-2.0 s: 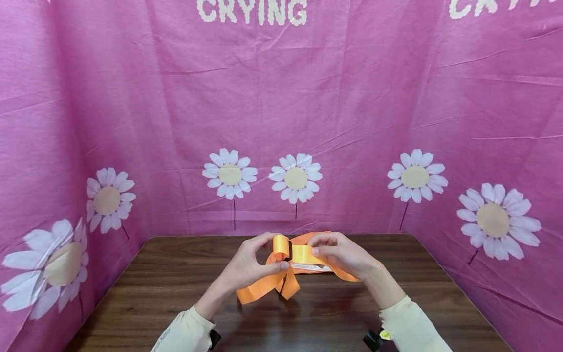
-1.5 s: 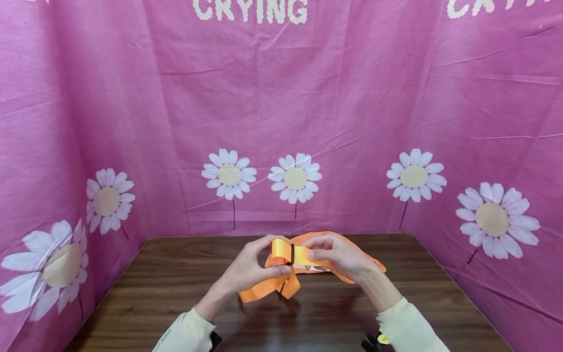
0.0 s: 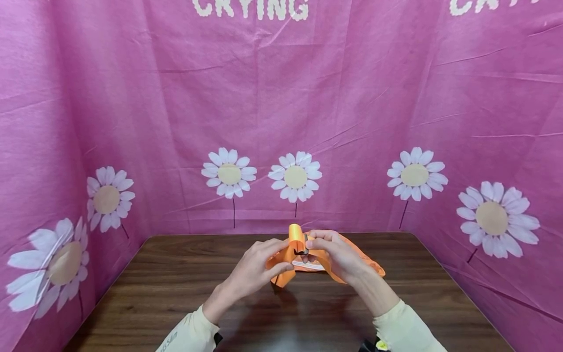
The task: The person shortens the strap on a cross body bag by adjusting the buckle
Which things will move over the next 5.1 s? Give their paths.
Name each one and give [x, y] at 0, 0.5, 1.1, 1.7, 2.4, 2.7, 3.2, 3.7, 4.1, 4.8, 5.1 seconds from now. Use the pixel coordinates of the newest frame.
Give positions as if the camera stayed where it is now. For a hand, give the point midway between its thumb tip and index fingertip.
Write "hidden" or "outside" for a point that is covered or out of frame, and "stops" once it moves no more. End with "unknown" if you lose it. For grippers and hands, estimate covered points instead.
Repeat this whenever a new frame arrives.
left hand: [298, 260] [294, 257] [286, 252] [296, 251] [300, 258] [301, 259] [297, 255] [298, 258] [293, 253] stops
right hand: [311, 250] [323, 240] [333, 233] [309, 253] [311, 256] [308, 260] [309, 254] [304, 257] [312, 254] stops

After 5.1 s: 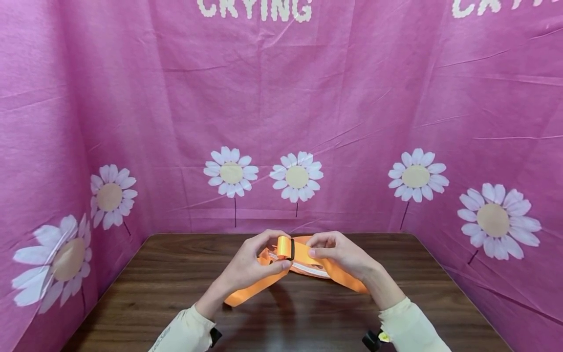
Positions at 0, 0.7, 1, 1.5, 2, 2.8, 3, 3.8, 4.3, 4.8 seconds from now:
left hand: [294, 255] [294, 256] [295, 256] [298, 260] [294, 254] [301, 262] [302, 264] [293, 256] [285, 253] [282, 251]
right hand: [313, 256] [314, 258] [314, 259] [307, 257] [313, 256] [303, 260] [305, 258] [320, 244] [335, 234] [332, 237]

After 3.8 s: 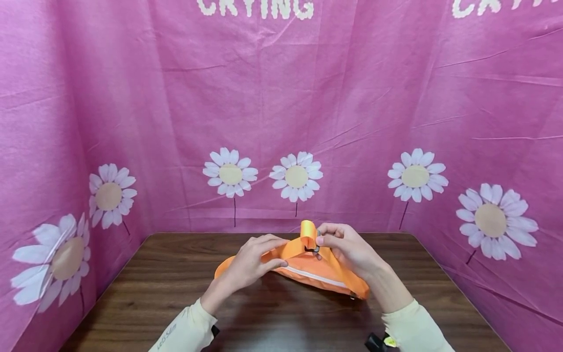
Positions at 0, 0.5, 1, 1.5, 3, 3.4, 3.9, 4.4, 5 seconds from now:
left hand: [294, 257] [285, 253] [282, 252] [297, 258] [301, 263] [302, 265] [299, 259] [301, 262] [295, 256]
right hand: [321, 244] [335, 235] [333, 238] [311, 258] [310, 260] [305, 261] [313, 263] [308, 264] [316, 259]

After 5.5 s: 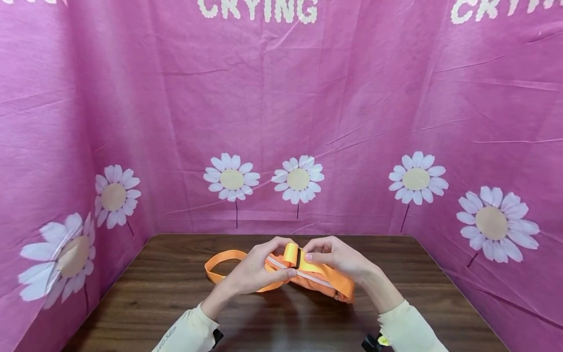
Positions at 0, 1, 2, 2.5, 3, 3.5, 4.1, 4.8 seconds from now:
left hand: [301, 262] [296, 255] [306, 266] [309, 268] [307, 269] [297, 264] [286, 259] [303, 259]
right hand: [310, 261] [323, 263] [317, 265] [310, 264] [316, 261] [326, 250] [333, 241] [314, 258]

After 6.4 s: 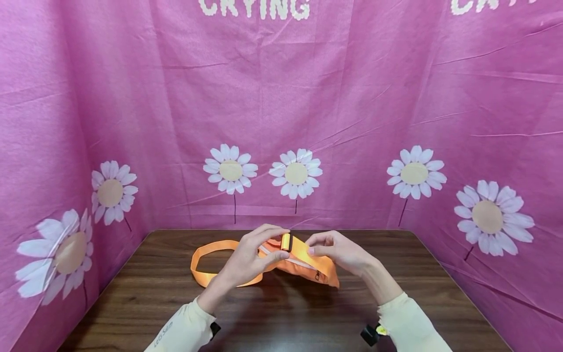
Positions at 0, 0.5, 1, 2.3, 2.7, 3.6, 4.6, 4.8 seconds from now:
left hand: [295, 248] [298, 253] [297, 255] [296, 254] [289, 247] [299, 261] [296, 261] [295, 258]

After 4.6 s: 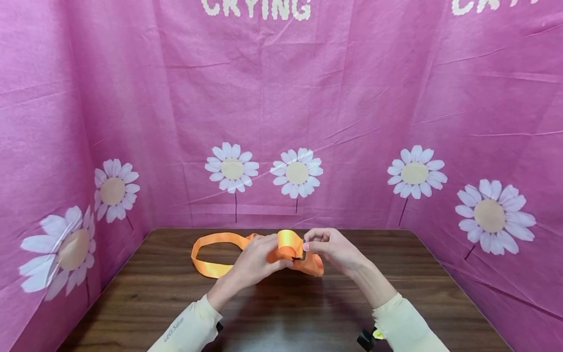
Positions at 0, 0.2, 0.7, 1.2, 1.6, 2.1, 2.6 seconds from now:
orange cross body bag: [291, 257] [293, 257] [297, 256] [303, 254] [305, 259] [308, 266] [321, 272]
left hand: [297, 259] [296, 256] [286, 249] [279, 248] [294, 252] [266, 240] [232, 225]
right hand: [309, 250] [312, 246] [324, 238] [337, 232] [333, 237] [352, 224] [383, 215]

